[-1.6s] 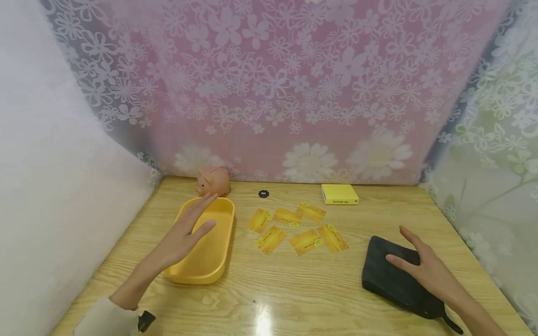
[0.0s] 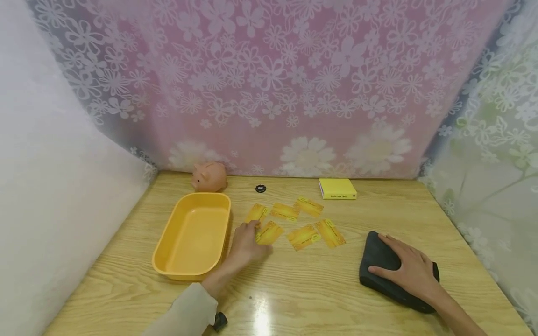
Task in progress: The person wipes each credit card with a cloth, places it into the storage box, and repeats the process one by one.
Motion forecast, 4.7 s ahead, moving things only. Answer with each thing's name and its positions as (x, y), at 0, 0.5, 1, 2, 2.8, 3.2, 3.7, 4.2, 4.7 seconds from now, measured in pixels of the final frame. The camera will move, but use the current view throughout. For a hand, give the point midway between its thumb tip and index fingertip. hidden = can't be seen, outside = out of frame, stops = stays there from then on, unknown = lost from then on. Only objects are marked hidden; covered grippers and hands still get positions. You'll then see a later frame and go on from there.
dark gray cloth: (395, 273) (396, 273) (395, 273) (394, 274) (387, 269) (373, 258) (352, 248) (326, 244) (311, 245)
yellow credit card: (269, 233) (271, 234) (271, 235) (272, 234) (276, 228) (281, 219) (289, 216) (293, 209) (286, 212)
left hand: (272, 234) (271, 238) (269, 237) (271, 237) (275, 227) (279, 218) (287, 214) (297, 210) (298, 207)
right hand: (379, 250) (379, 251) (379, 252) (376, 251) (379, 245) (367, 230) (349, 221) (322, 219) (305, 221)

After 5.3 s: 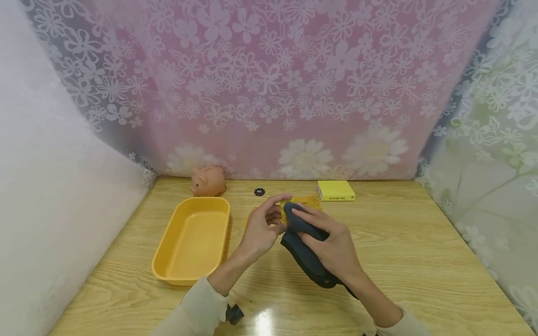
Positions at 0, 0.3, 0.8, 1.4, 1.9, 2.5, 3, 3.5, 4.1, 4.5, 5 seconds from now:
dark gray cloth: (308, 246) (317, 244) (325, 239) (300, 242) (326, 243) (320, 244) (296, 252) (310, 248) (331, 235) (323, 226) (318, 225)
yellow credit card: (285, 212) (289, 210) (286, 209) (278, 212) (290, 212) (290, 211) (289, 211) (288, 216) (283, 212) (285, 204) (283, 200)
left hand: (295, 210) (291, 211) (283, 209) (290, 209) (287, 211) (288, 211) (292, 213) (289, 215) (279, 211) (279, 200) (276, 200)
right hand: (303, 221) (312, 218) (320, 213) (296, 221) (323, 219) (316, 222) (294, 232) (308, 226) (330, 211) (324, 200) (319, 195)

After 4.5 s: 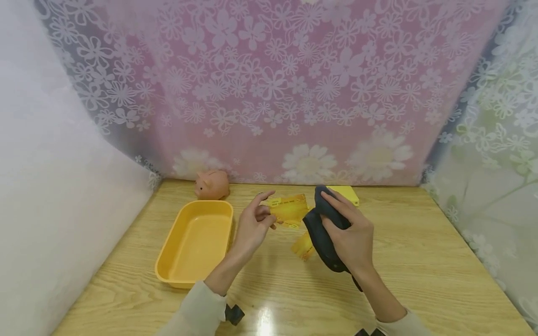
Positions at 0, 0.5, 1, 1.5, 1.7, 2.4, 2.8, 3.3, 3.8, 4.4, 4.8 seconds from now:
dark gray cloth: (327, 231) (321, 229) (322, 228) (327, 226) (330, 225) (308, 234) (298, 242) (301, 241) (328, 227) (307, 237) (301, 242)
yellow credit card: (288, 208) (287, 204) (289, 207) (294, 206) (291, 198) (293, 198) (301, 202) (303, 203) (292, 199) (292, 202) (305, 203)
left hand: (282, 204) (279, 204) (285, 205) (285, 201) (283, 197) (288, 198) (293, 203) (293, 204) (285, 199) (290, 202) (295, 206)
right hand: (327, 204) (322, 200) (324, 201) (328, 200) (331, 199) (308, 214) (296, 222) (299, 217) (328, 201) (306, 214) (298, 219)

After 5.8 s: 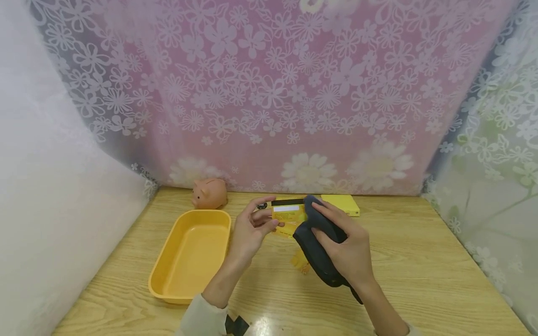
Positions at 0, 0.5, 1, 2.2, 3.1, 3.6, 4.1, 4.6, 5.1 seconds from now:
dark gray cloth: (319, 243) (301, 255) (309, 251) (350, 231) (346, 231) (344, 231) stops
yellow credit card: (289, 211) (302, 213) (293, 214) (288, 210) (224, 193) (202, 200) (200, 217) (203, 232) (208, 241)
left hand: (284, 209) (292, 215) (291, 215) (279, 206) (214, 191) (194, 197) (194, 212) (199, 226) (204, 234)
right hand: (319, 218) (297, 232) (306, 225) (353, 201) (349, 202) (347, 202) (346, 202) (345, 203) (343, 204)

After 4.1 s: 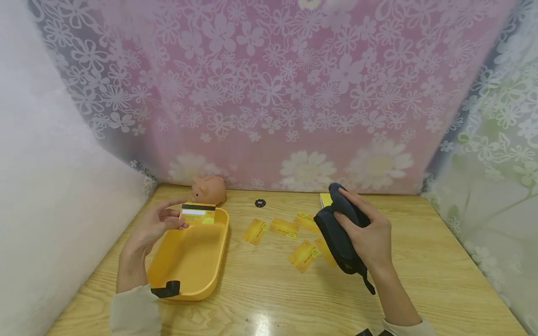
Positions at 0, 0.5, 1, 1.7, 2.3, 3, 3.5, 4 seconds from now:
yellow credit card: (198, 215) (201, 229) (206, 238) (207, 243) stops
left hand: (192, 210) (197, 223) (202, 232) (207, 234) (209, 227) (264, 228) (295, 243) (303, 254)

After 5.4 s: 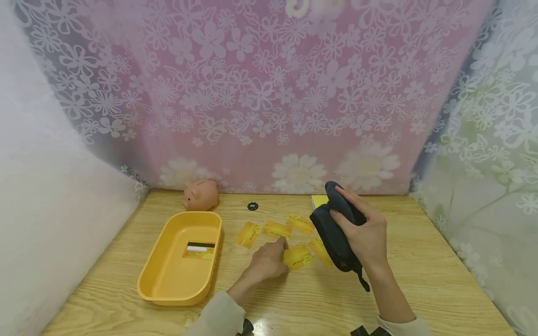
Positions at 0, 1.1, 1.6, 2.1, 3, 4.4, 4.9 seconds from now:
dark gray cloth: (336, 228) (330, 231) (317, 238) (304, 245) (301, 248) (298, 249) (296, 251)
yellow credit card: (297, 257) (289, 216) (288, 210) stops
left hand: (294, 259) (283, 214) stops
right hand: (340, 199) (331, 203) (315, 211) (301, 219) (297, 223) (295, 224) (292, 225)

